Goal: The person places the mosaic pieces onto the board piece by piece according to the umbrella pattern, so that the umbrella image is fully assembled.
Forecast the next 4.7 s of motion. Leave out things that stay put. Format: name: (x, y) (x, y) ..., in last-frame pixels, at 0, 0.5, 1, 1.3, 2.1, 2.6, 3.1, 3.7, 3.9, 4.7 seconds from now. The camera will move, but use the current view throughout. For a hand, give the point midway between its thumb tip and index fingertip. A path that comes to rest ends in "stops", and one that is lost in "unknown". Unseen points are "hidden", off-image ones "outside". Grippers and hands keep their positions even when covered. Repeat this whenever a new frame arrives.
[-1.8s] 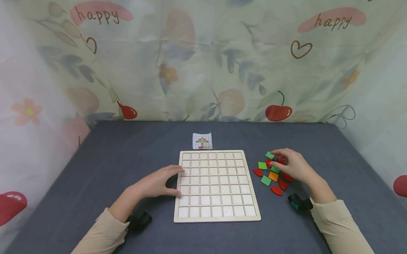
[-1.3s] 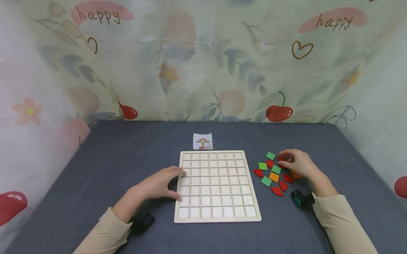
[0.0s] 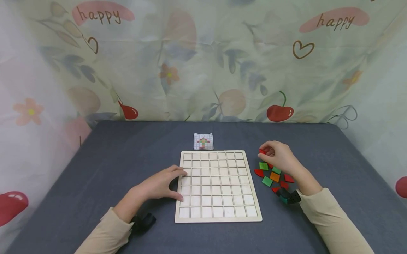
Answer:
red triangle tile: (263, 152) (242, 154) (227, 158) (220, 159) (214, 161) stops
red quarter-circle tile: (259, 173) (259, 173) (259, 173) (259, 173) (259, 173) (259, 173) (259, 173) (259, 173) (259, 171) (253, 167)
right hand: (257, 153) (238, 155) (221, 159) (215, 160) (210, 162) (212, 161) (233, 156) (255, 171) (255, 172) (250, 167)

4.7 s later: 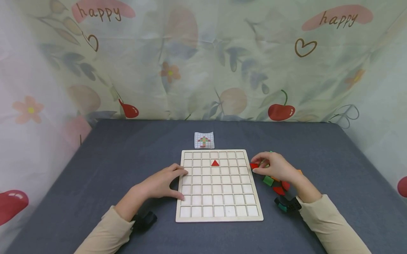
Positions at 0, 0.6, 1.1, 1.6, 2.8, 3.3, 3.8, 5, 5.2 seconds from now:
red quarter-circle tile: (254, 166) (245, 164) (236, 167) (229, 168) (225, 169) stops
right hand: (251, 166) (243, 165) (236, 165) (230, 166) (225, 168) (227, 167) (254, 155) (267, 163) (268, 161)

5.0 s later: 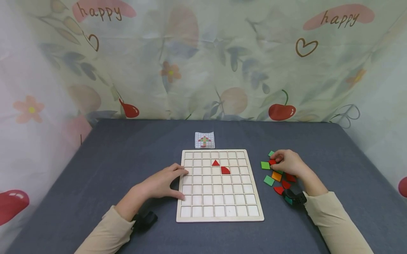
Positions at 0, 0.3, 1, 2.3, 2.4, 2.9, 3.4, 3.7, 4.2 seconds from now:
red quarter-circle tile: (272, 162) (273, 161) (263, 160) (239, 175) (238, 177) (237, 179) stops
right hand: (268, 163) (269, 161) (259, 159) (236, 175) (235, 176) (234, 177) (234, 177) (244, 167) (263, 162)

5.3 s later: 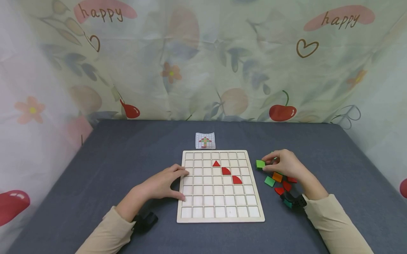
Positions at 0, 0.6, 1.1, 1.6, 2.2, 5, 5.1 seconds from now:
lime green square tile: (260, 164) (244, 165) (234, 168) (223, 170) (217, 171) stops
right hand: (261, 164) (245, 165) (234, 167) (224, 170) (218, 171) (272, 157) (272, 157)

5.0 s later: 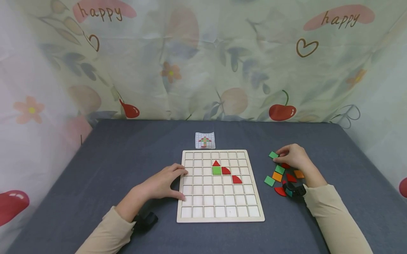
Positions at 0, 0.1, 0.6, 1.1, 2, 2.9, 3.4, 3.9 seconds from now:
green square tile: (273, 155) (273, 155) (269, 154) (257, 158) (239, 168) (228, 179) stops
right hand: (272, 156) (272, 156) (267, 155) (256, 158) (240, 168) (229, 177) stops

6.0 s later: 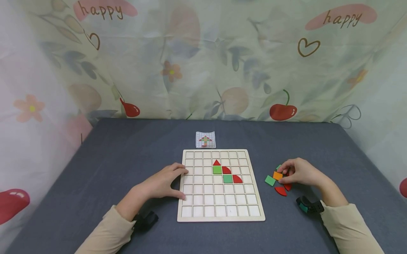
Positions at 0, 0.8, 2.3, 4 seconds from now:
orange square tile: (278, 176) (258, 170) (220, 178) (218, 179)
right hand: (276, 176) (257, 171) (219, 177) (254, 167)

